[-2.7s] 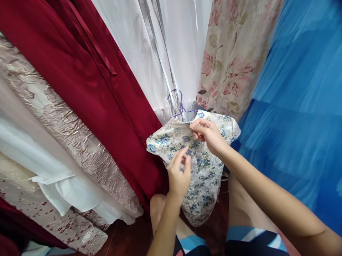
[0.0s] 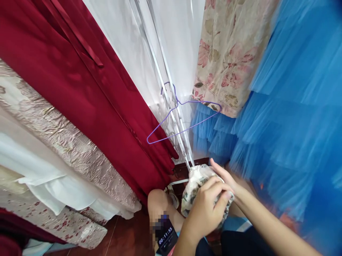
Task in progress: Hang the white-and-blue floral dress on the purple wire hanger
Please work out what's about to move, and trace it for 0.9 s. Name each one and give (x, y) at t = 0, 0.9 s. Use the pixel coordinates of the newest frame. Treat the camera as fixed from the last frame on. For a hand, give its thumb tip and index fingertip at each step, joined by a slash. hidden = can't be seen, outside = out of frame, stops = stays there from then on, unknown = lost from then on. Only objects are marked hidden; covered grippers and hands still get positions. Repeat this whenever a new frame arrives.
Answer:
white-and-blue floral dress: (202, 186) (230, 214)
left hand: (229, 194)/(237, 195) (173, 190)/(170, 195)
right hand: (209, 167)/(208, 178) (276, 219)/(247, 212)

